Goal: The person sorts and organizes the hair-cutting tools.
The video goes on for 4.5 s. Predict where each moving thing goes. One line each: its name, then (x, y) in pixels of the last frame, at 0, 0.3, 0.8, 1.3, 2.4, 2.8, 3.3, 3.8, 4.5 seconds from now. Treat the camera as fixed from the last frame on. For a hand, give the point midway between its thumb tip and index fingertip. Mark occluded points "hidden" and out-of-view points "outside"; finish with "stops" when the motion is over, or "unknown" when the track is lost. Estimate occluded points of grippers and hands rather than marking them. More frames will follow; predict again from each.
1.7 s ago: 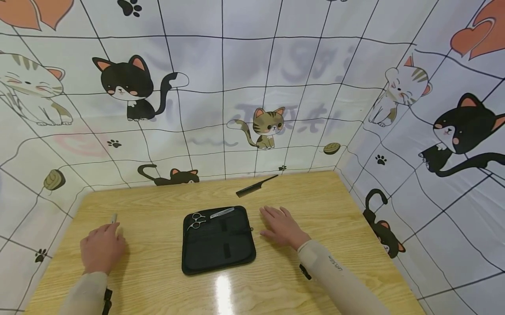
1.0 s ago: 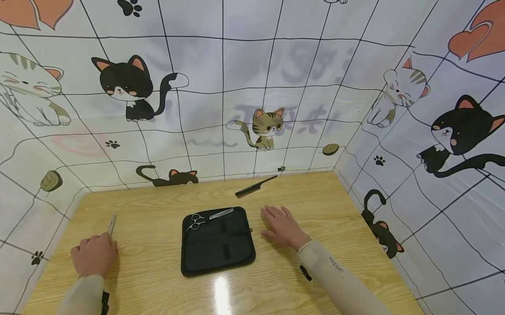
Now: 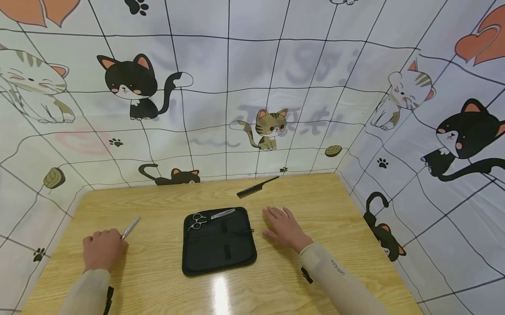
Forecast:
silver hair-cutting scissors: (124, 235) (125, 235) (127, 235) (130, 225) (179, 203) (188, 202) (199, 205) (219, 206) (231, 208)
left hand: (120, 245) (120, 245) (127, 241) (133, 230) (183, 201) (195, 204) (206, 205) (224, 204) (237, 207)
right hand: (266, 221) (266, 221) (266, 222) (266, 221) (254, 221) (254, 221) (250, 218) (241, 212) (236, 213)

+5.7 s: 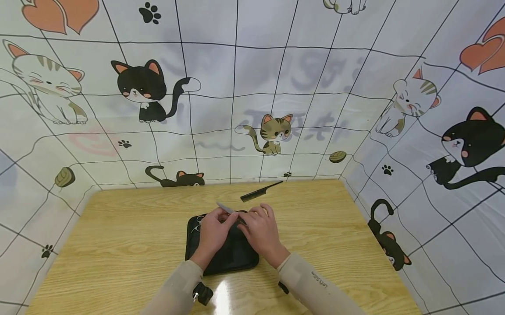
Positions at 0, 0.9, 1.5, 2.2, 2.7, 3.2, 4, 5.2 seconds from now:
silver hair-cutting scissors: (236, 215) (235, 216) (241, 218) (252, 221) (255, 226) (255, 228) (253, 227) (244, 227)
left hand: (239, 214) (237, 215) (223, 213) (197, 239) (194, 255) unknown
right hand: (241, 220) (242, 221) (247, 223) (260, 226) (263, 229) (263, 229) (263, 226) (253, 227)

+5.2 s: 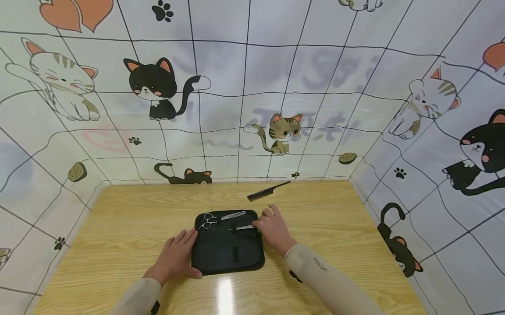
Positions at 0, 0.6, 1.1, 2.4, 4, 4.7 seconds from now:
silver hair-cutting scissors: (251, 227) (249, 226) (247, 227) (239, 229) stops
right hand: (260, 227) (258, 227) (255, 227) (247, 230) (249, 228) (245, 227)

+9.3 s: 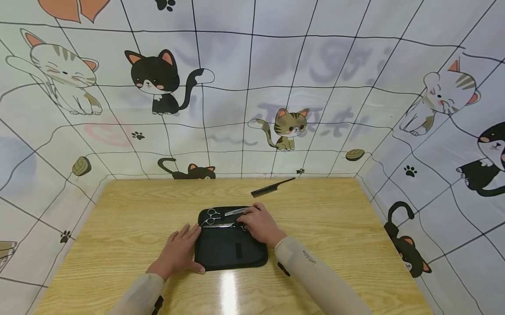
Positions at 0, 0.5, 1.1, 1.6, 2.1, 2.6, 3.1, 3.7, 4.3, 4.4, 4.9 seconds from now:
right hand: (243, 225) (242, 225) (245, 223) (256, 215) (270, 204) (268, 199) (264, 196) (262, 197) (269, 196) (270, 195) (273, 195)

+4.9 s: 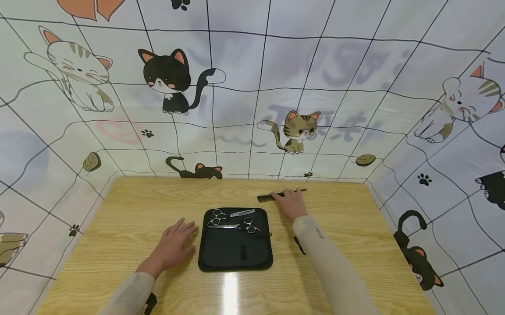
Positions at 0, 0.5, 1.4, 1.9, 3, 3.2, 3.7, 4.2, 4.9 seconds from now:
black tail comb: (282, 194) (284, 204) (286, 209) (287, 209) (276, 209) (273, 212) (268, 216) (264, 222) (261, 226)
right hand: (280, 198) (285, 203) (290, 212) (291, 212) (279, 211) (276, 214) (272, 219) (268, 224) (265, 228)

